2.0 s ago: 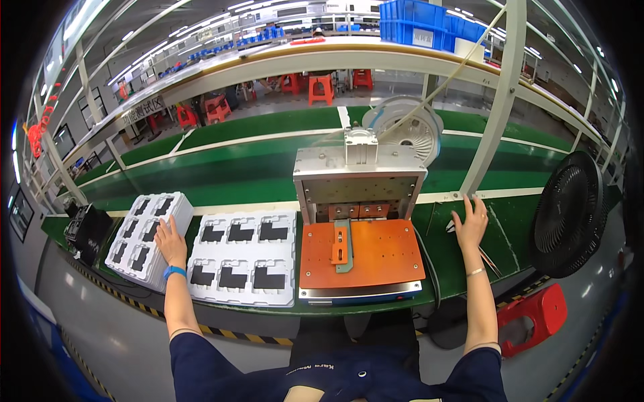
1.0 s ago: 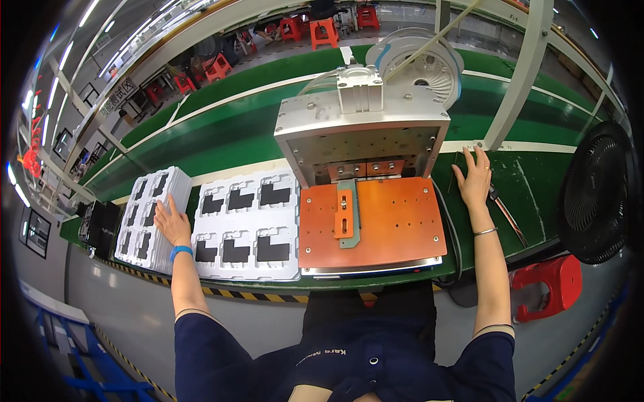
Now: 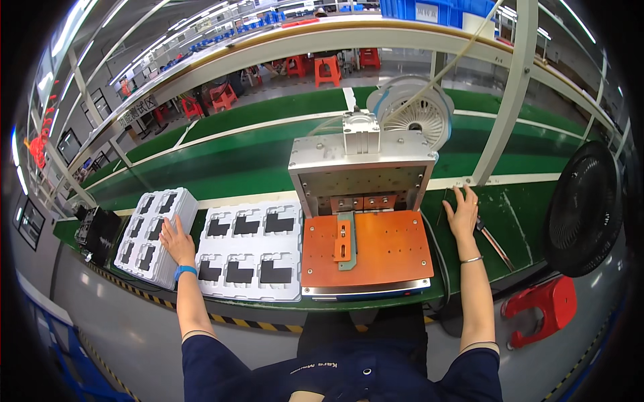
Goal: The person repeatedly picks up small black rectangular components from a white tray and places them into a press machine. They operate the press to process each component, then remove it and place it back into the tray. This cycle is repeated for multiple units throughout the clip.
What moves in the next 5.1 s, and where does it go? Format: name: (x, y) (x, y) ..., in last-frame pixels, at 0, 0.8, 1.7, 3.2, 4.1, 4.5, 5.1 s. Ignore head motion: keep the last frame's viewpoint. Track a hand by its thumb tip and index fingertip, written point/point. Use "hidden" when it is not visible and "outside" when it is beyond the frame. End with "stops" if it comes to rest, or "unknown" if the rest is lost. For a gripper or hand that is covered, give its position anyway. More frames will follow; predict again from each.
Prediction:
black L-shaped component: (278, 224) (278, 224) (278, 224) (402, 245) (377, 257) stops
black L-shaped component: (217, 229) (217, 229) (223, 225) (259, 239) (261, 233) stops
left hand: (183, 236)/(175, 214) (182, 236)/(175, 215) (229, 212)/(225, 215) (272, 221)/(263, 231) (354, 325)/(375, 277) stops
right hand: (447, 203)/(456, 187) (451, 202)/(459, 184) (285, 239)/(281, 229) (415, 243)/(414, 235) (387, 251)/(376, 237) (384, 251)/(381, 239) (389, 248)/(381, 236)

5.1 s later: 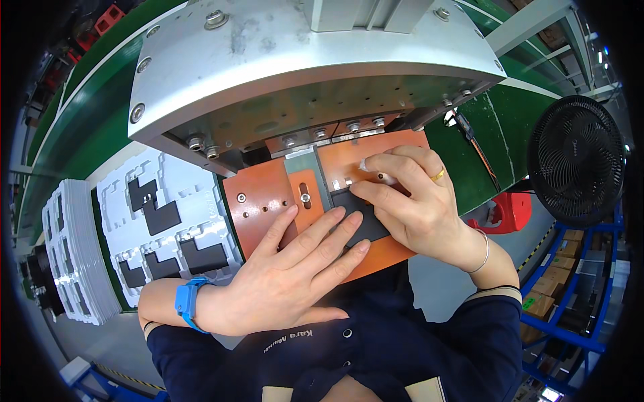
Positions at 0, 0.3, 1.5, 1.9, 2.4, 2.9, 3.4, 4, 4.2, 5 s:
black L-shaped component: (362, 218) (363, 218) (346, 176) (347, 176) (349, 181) (358, 187) (360, 191) (362, 195) (358, 187) (346, 178)
left hand: (344, 318)/(359, 248) (343, 318)/(359, 250) (337, 313)/(339, 209) (343, 311)/(340, 214) (345, 306)/(343, 215) (347, 307)/(348, 221) (345, 311)/(345, 226) (346, 306)/(344, 225) (347, 303)/(346, 222) (339, 290)/(344, 211)
right hand: (378, 200)/(365, 183) (374, 195)/(356, 176) (373, 202)/(376, 178) (369, 212)/(377, 184) (372, 207)/(381, 184) (374, 211)/(389, 191) (374, 216)/(388, 199) (372, 211)/(393, 194) (370, 208)/(393, 191) (367, 205)/(385, 183)

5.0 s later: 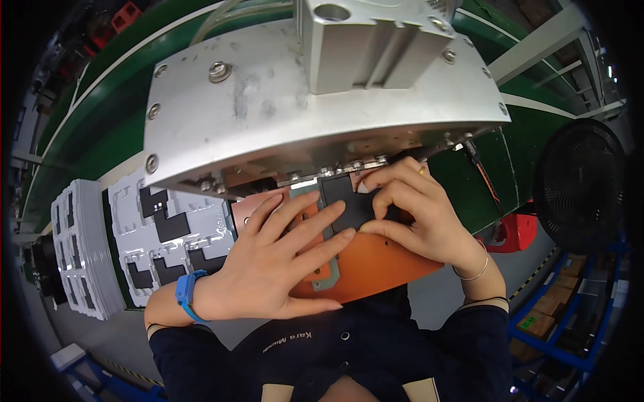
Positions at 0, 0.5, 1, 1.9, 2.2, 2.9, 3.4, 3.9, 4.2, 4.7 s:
black L-shaped component: (349, 205) (372, 327) (338, 249) (322, 255) (322, 256) (320, 253) (320, 255) (320, 251) (314, 250) (117, 202)
digital caliper: (478, 166) (478, 166) (473, 155) (431, 243) (429, 247) (430, 248) (427, 261) (427, 260) (489, 285) (477, 154)
left hand: (337, 307)/(346, 235) (341, 291)/(358, 255) (350, 249)/(349, 222) (338, 249)/(341, 231) (339, 249)/(340, 231) (335, 245)/(338, 230) (336, 243)/(340, 228) (336, 240)/(338, 225) (341, 236)/(345, 221) (118, 208)/(115, 189)
right hand: (368, 230)/(386, 211) (395, 291)/(399, 299) (477, 172)/(483, 155) (425, 243)/(448, 214) (422, 243)/(445, 215) (420, 241)/(445, 214) (420, 251)/(442, 226) (418, 248)/(442, 223) (468, 271)/(512, 251) (475, 161)/(483, 150)

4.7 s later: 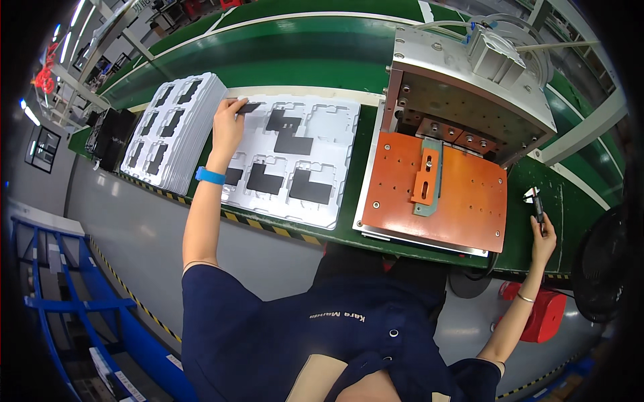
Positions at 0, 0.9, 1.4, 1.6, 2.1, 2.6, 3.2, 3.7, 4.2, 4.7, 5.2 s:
black L-shaped component: (291, 144) (291, 144) (291, 144) (291, 144) (291, 144) (295, 137) (289, 132) (452, 208) (468, 201) (457, 201) (452, 200)
thin metal rod: hidden (514, 162) (546, 200) (541, 200) (544, 205) (546, 206) (547, 212) stops
left hand: (241, 115)/(248, 99) (252, 125)/(251, 114) (251, 125)/(250, 114) (249, 126)/(248, 116) (263, 126)/(259, 115) (304, 149)/(302, 130) (294, 141)/(298, 125) (444, 204)/(472, 189) (445, 185)/(468, 179) (413, 265)/(443, 214) (418, 264)/(440, 218)
right hand: (534, 219)/(543, 213) (502, 177)/(511, 177) (549, 218)/(550, 215) (546, 217)/(548, 215) (536, 219)/(540, 225) (549, 218)/(557, 213) outside outside (479, 276)/(505, 255) (460, 206)/(460, 189) (463, 196)/(456, 174)

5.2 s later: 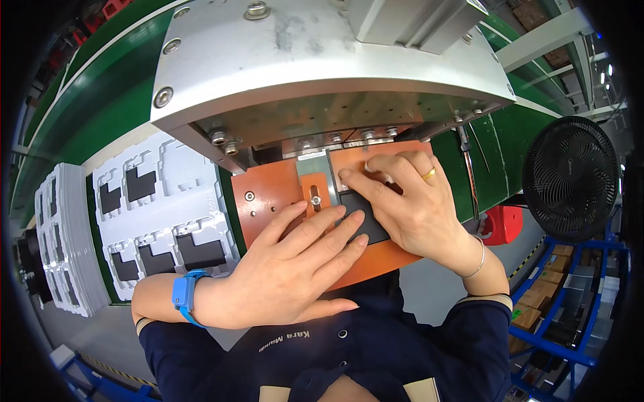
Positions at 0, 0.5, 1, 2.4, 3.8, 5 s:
black L-shaped component: (364, 218) (364, 220) (364, 218) (352, 188) (355, 198) (369, 210)
left hand: (351, 305)/(356, 243) (351, 305)/(356, 244) (349, 307)/(355, 243) (344, 312)/(348, 217) (347, 303)/(351, 220) (345, 314)/(351, 241)
right hand: (378, 196)/(360, 177) (376, 209)/(368, 195) (373, 202)/(354, 184) (378, 213)/(380, 189) (375, 214)/(388, 194) (374, 219)/(389, 204)

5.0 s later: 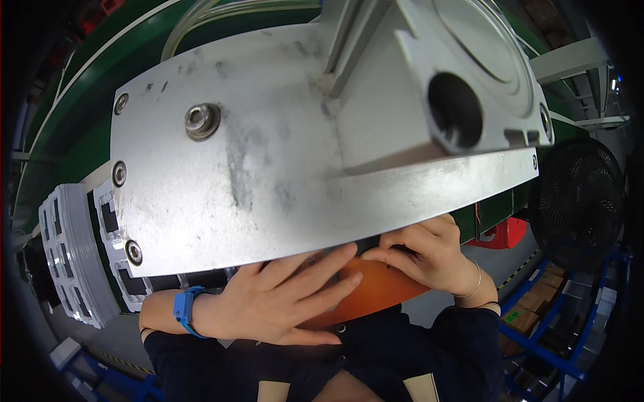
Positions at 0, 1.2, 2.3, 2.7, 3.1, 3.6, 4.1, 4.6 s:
black L-shaped component: (366, 244) (360, 238) (351, 226) (349, 224) (378, 233) (350, 318) (320, 260) (314, 263)
digital caliper: (477, 215) (477, 215) (477, 215) (477, 215) (477, 215) (477, 215) (464, 150) (460, 218)
left hand: (337, 342)/(346, 279) (339, 329)/(341, 260) (339, 322)/(345, 254) (337, 314)/(346, 248) (329, 293)/(342, 253) (346, 341)/(358, 321) (350, 279)/(352, 259) (341, 276)/(344, 262)
right hand: (370, 258)/(385, 246) (369, 255)/(392, 243) (368, 252)/(395, 239) (368, 247)/(394, 237) (383, 250)/(408, 238) (435, 267)/(446, 261) (467, 173)/(475, 167) (465, 251)/(495, 223)

